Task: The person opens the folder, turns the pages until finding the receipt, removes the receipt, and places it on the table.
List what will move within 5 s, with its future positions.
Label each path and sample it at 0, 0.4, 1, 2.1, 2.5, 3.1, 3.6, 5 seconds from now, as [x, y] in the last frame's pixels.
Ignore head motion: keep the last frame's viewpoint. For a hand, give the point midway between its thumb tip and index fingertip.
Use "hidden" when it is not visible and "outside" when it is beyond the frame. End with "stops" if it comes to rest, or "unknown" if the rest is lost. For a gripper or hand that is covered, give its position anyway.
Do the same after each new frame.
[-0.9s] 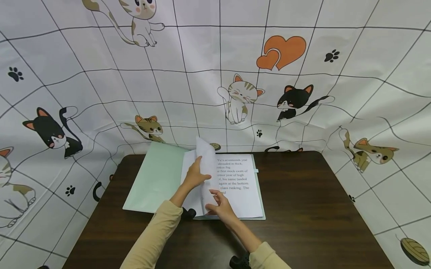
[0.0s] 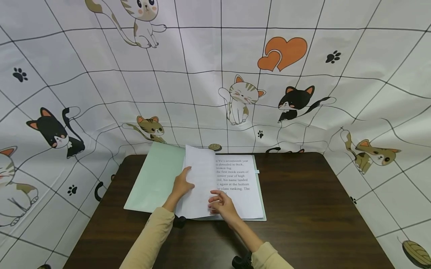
left hand: [189, 176] [184, 181] [185, 187] [188, 190] stops
right hand: [208, 197] [214, 194] [235, 180] [251, 162] [249, 161] [245, 163] [245, 162] [246, 160]

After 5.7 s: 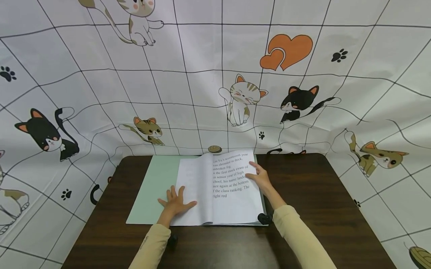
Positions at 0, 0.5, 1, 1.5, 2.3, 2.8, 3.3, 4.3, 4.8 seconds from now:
white printed page: [236, 187] [236, 187] [236, 186] [236, 186] [236, 187] [235, 185] [232, 184] [224, 179] [214, 182]
left hand: [187, 194] [188, 193] [188, 194] [188, 193] [187, 193] [188, 191] [186, 189] [203, 165] [215, 160]
right hand: [245, 168] [246, 172] [246, 177] [246, 182] [248, 186] [245, 182] [238, 181] [220, 186] [211, 190]

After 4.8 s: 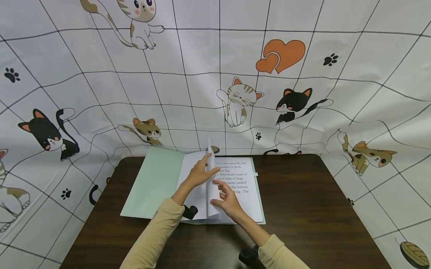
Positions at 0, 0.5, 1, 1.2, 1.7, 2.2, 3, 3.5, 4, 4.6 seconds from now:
white printed page: [212, 181] [210, 181] [207, 179] [206, 179] [204, 182] [199, 186] [194, 188] stops
left hand: [213, 160] [211, 162] [202, 169] [201, 169] [196, 173] [188, 181] [188, 191] [186, 192] [184, 194] [182, 195]
right hand: [209, 189] [206, 190] [203, 193] [203, 193] [200, 195] [201, 194] [222, 189] [234, 188] [239, 187] [246, 176]

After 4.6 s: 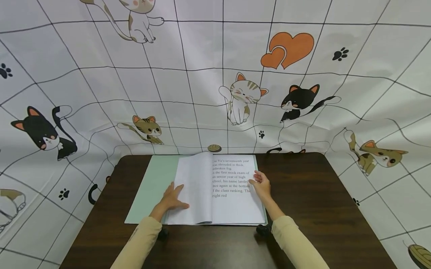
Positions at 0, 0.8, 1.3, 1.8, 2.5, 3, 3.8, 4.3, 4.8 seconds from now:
right hand: [249, 175] [248, 165] [248, 165] [248, 163] [245, 159] [247, 160] [246, 165] [245, 170] [247, 175]

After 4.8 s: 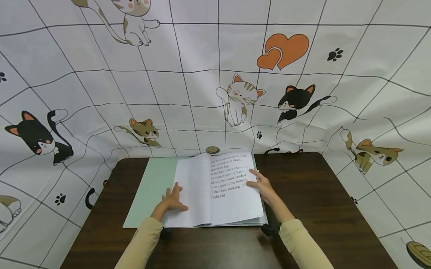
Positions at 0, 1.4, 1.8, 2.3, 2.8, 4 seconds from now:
white printed page: [234, 188] [234, 188] [234, 189] [234, 187] [230, 185] [219, 179]
left hand: [181, 195] [182, 195] [183, 196] [185, 193] [198, 182] [220, 160]
right hand: [246, 176] [245, 187] [245, 190] [244, 187] [235, 184] [216, 190]

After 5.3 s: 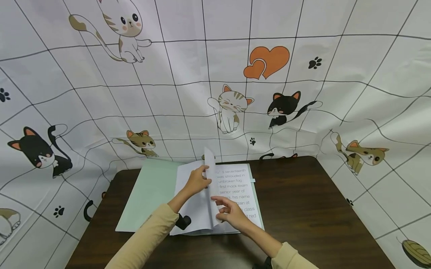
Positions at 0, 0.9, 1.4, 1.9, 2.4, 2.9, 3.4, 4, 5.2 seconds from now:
white printed page: [211, 188] [207, 189] [203, 193] [200, 195] [196, 196] [190, 198] stops
left hand: [208, 173] [202, 177] [196, 182] [189, 186] [184, 190] [184, 197] [182, 197] [180, 201] [182, 201]
right hand: [211, 206] [209, 203] [214, 206] [216, 209] [221, 209] [230, 202] [238, 197] [243, 189] [246, 169]

